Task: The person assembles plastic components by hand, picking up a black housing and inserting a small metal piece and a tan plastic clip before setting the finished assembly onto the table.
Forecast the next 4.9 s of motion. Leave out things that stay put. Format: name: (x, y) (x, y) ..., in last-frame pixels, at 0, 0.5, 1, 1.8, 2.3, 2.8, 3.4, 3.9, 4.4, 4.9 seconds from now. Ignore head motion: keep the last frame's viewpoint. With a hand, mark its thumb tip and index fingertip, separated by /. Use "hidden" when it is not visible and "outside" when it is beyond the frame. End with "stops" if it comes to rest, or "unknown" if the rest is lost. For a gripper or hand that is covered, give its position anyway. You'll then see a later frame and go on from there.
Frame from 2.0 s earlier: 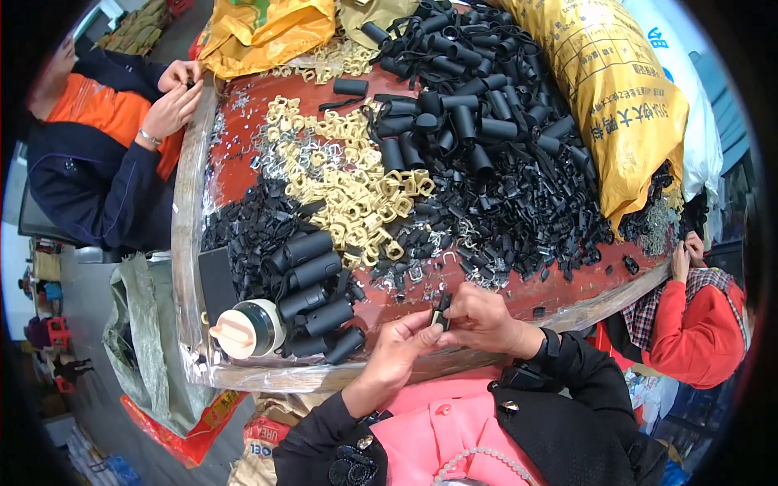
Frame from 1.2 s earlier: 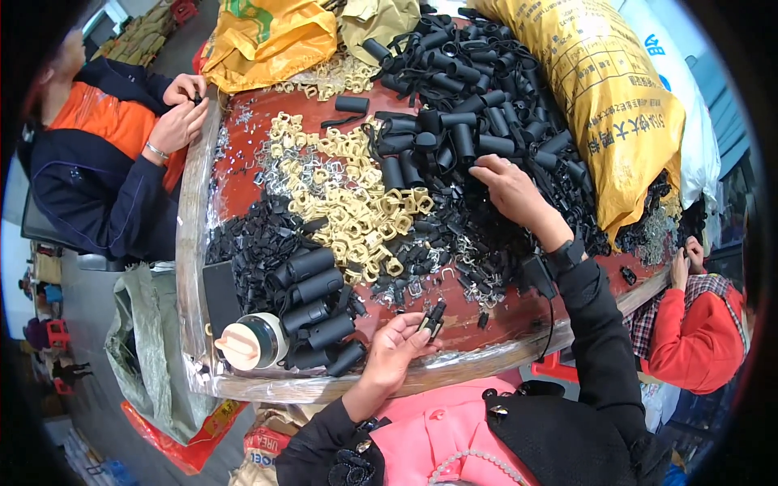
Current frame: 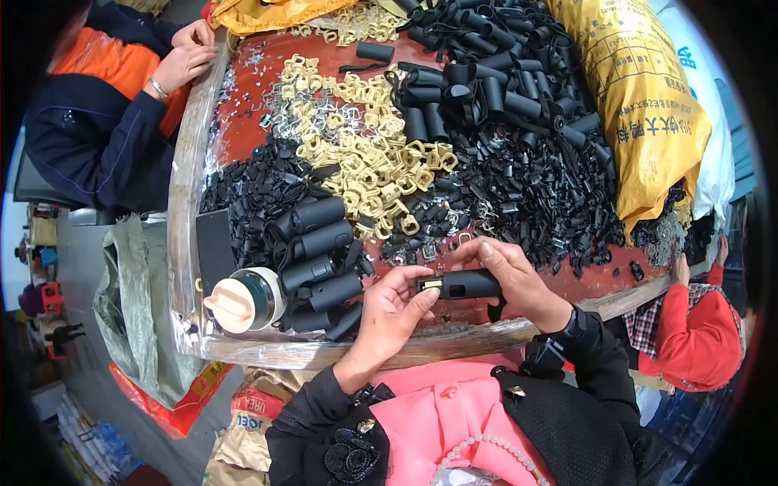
black cylindrical housing: (469, 284) (464, 297) (449, 302) (440, 303) (428, 301) (374, 287) (304, 265) stops
black plastic inner core: hidden hidden hidden hidden hidden hidden hidden hidden (555, 206) (495, 277)
left hand: (435, 288)/(434, 271) (433, 290)/(431, 271) (440, 309)/(429, 263) (439, 311)/(421, 265) (425, 310)/(408, 263) (336, 268)/(318, 227) (439, 314)/(439, 286) (420, 290)/(417, 267) (425, 296)/(424, 278) (449, 309)/(456, 289)
right hand: (482, 244)/(455, 260) (466, 268)/(446, 255) (461, 353)/(424, 266) (476, 309)/(413, 265) (436, 330)/(407, 288) (556, 191)/(565, 179) (546, 191)/(552, 187) (557, 199)/(565, 194) (556, 208)/(558, 193) (501, 272)/(511, 268)

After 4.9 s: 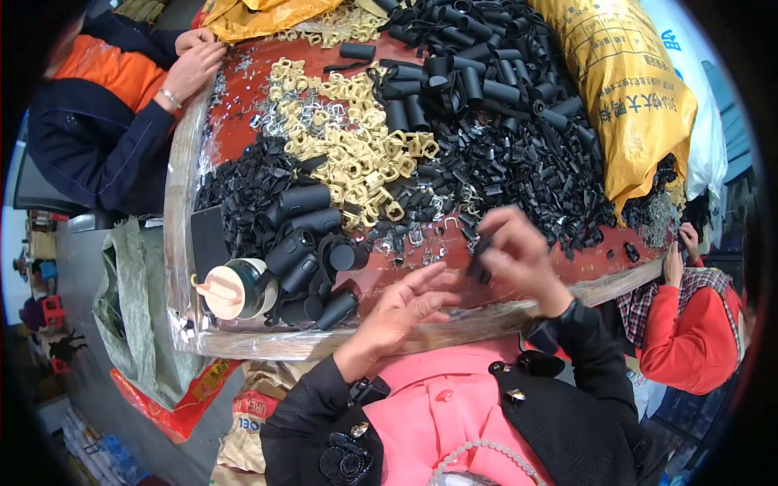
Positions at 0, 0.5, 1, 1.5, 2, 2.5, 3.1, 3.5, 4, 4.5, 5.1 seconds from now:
black plastic inner core: (483, 259) (364, 313) (391, 307) (398, 301) (386, 286) (437, 275) (429, 291) (428, 286) (424, 277) (423, 274) (419, 272)
left hand: (438, 293)/(445, 273) (376, 321)/(380, 307) (413, 307)/(407, 295) (422, 296)/(415, 290) (408, 285)/(412, 288) (435, 273)/(447, 260) (420, 294)/(436, 287) (428, 299)/(443, 287) (421, 292)/(434, 278) (415, 282)/(426, 272) (410, 280)/(422, 271)
right hand: (489, 253)/(498, 249) (428, 291)/(419, 277) (417, 294)/(418, 283) (425, 281)/(420, 284) (427, 297)/(426, 289) (455, 281)/(449, 277) (439, 303)/(443, 299) (437, 302)/(445, 298) (434, 292)/(438, 289) (461, 230)/(458, 222) (463, 246)/(461, 236)

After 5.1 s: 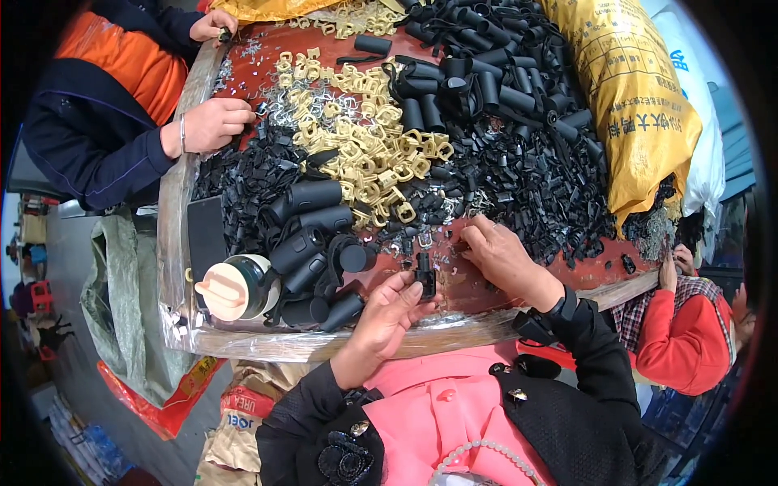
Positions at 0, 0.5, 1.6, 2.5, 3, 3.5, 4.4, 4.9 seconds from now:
black plastic inner core: (425, 277) (423, 276) (434, 284) (427, 282) (411, 267) (434, 284) (442, 292) (428, 283)
tan plastic clip: hidden hidden hidden hidden (436, 267) (442, 286) (442, 302) (429, 293)
left hand: (417, 284)/(428, 276) (411, 287)/(424, 273) (424, 298)/(437, 284) (418, 296)/(427, 283) (402, 283)/(414, 265) (426, 297)/(440, 283) (434, 304)/(445, 294) (423, 294)/(436, 289)
right hand: (468, 252)/(467, 241) (443, 280)/(451, 280) (449, 299)/(450, 291) (417, 223)/(420, 210) (441, 277)/(434, 259) (446, 278)/(433, 274) (449, 298)/(456, 285) (488, 237)/(487, 230)

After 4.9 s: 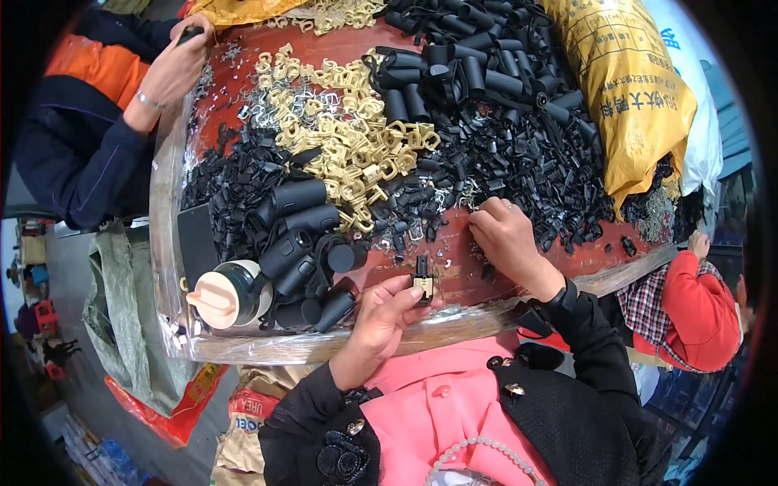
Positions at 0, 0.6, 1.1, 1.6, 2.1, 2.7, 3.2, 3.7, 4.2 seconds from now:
black plastic inner core: (422, 277) (414, 278) (414, 270) (420, 271) (438, 277) (428, 268) (435, 270) (434, 284) (428, 289)
small black plastic button: hidden hidden (451, 259) (443, 283) hidden hidden hidden hidden hidden
black cylindrical housing: (503, 84) (503, 84) (503, 84) (503, 84) (503, 84) (507, 86) (482, 246) (497, 236) (450, 286)
left hand: (417, 289)/(430, 282) (410, 289)/(422, 278) (410, 282)/(420, 271) (416, 287)/(425, 270) (430, 290)/(443, 279) (421, 277)/(429, 267) (423, 280)/(428, 262) (428, 293)/(431, 273) (436, 293)/(431, 274)
right hand: (482, 226)/(480, 218) (450, 227)/(442, 214) (457, 253)/(445, 243) (451, 280)/(444, 274) (441, 296)/(442, 277) (518, 104)/(519, 83) (489, 264)/(486, 225) (511, 225)/(480, 232) (455, 273)/(446, 264)

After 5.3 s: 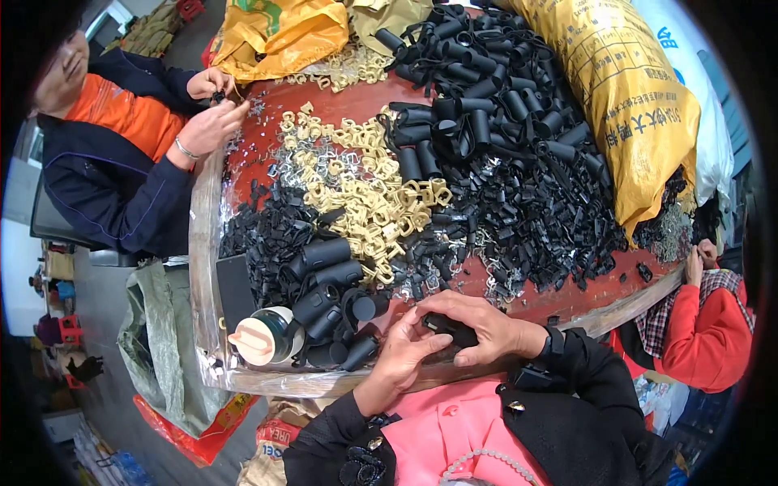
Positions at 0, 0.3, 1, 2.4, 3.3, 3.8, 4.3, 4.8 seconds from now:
black cylindrical housing: (450, 329) (454, 335) (445, 361) (353, 340) (337, 363) (330, 375) (328, 380) (369, 328)
black plastic inner core: hidden hidden hidden hidden hidden (587, 177) (589, 182) (598, 196)
left hand: (448, 339)/(439, 303) (444, 336)/(435, 299) (423, 313)/(437, 264) (376, 351)/(332, 300) (370, 366)/(315, 326) (353, 385)/(294, 338) (352, 384)/(296, 360) (352, 351)/(359, 322)
right hand: (453, 367)/(426, 306) (443, 355)/(435, 324) (439, 384)/(429, 351) (571, 179)/(579, 161) (585, 179)/(594, 160) (585, 182)/(594, 161) (585, 183)/(593, 169) (591, 195)/(597, 191)

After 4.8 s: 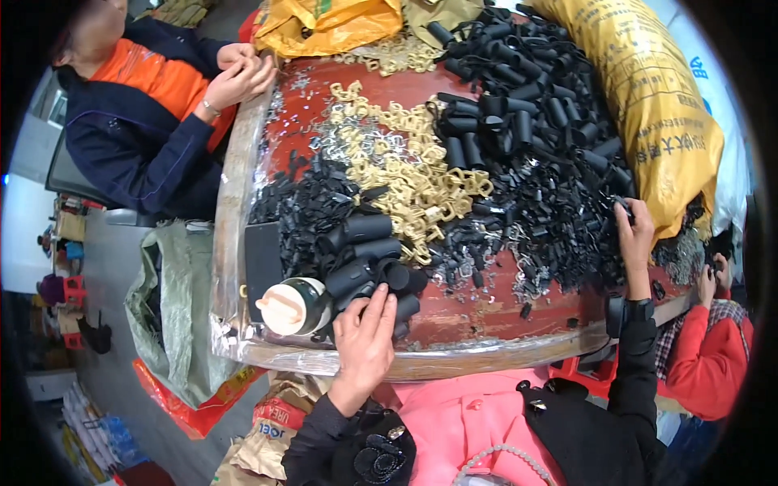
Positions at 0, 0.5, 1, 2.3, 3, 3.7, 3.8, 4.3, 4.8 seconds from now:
black plastic inner core: (625, 209) (467, 351) (434, 343) (452, 308) (455, 311) (472, 318) (474, 317) (475, 308) (471, 307)
left hand: (379, 332)/(390, 302) (458, 362)/(467, 330) (434, 355)/(439, 333) (472, 302)/(471, 309) (473, 308)/(473, 316) (463, 319)/(475, 309) (465, 320)/(477, 313) (468, 319)/(479, 310) (463, 314)/(472, 304)
right hand: (618, 207)/(624, 204) (472, 358)/(475, 337) (472, 322)/(472, 309) (504, 279)/(508, 274) (484, 322)/(486, 314) (484, 326)/(485, 322) (483, 329)/(485, 326) (483, 321)/(487, 314) (529, 243)/(531, 240)

